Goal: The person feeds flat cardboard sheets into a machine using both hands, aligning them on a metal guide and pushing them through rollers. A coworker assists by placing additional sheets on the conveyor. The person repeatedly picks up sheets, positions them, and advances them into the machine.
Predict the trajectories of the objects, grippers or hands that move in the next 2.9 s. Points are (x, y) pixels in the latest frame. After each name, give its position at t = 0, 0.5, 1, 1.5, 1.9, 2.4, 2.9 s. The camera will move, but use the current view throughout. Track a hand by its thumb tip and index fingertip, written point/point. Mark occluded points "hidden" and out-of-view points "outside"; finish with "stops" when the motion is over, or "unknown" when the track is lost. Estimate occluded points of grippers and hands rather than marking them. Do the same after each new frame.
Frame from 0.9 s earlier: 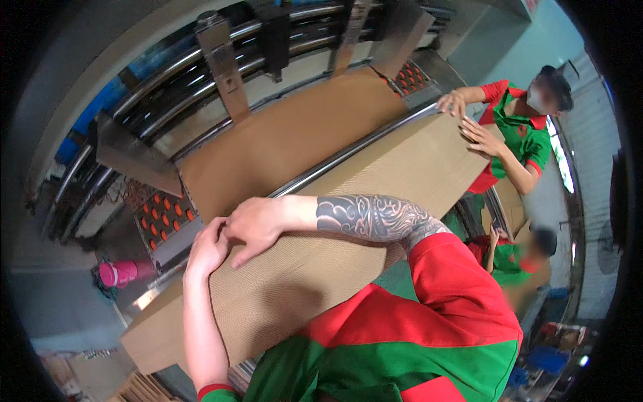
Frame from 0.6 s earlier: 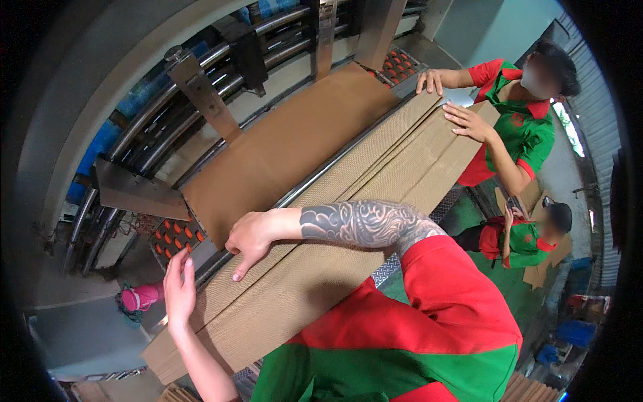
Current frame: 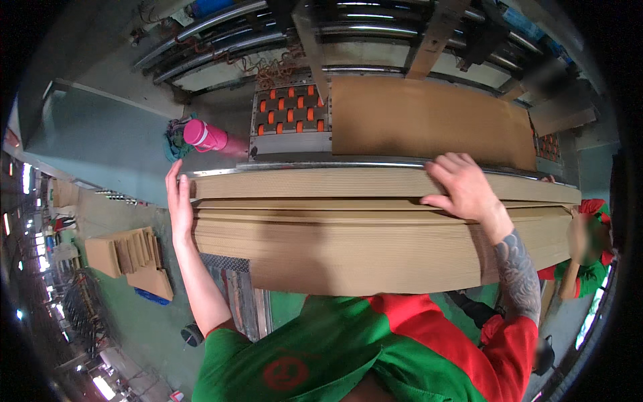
thin bundle of cardboard sheets: (367, 183) (308, 168) (294, 167) (378, 168) (357, 160) (389, 147) (434, 134)
left hand: (184, 178)/(181, 164) (182, 188)/(195, 150) (175, 190)/(200, 158) (238, 188)/(236, 157) (247, 190)/(246, 183) (274, 171)/(274, 159) (335, 138)/(335, 129)
right hand: (424, 204)/(431, 169) (433, 187)/(444, 149) (386, 195)/(400, 144) (404, 187)/(419, 148) (404, 174)/(419, 139) (415, 205)/(442, 177) (383, 258)/(408, 230)

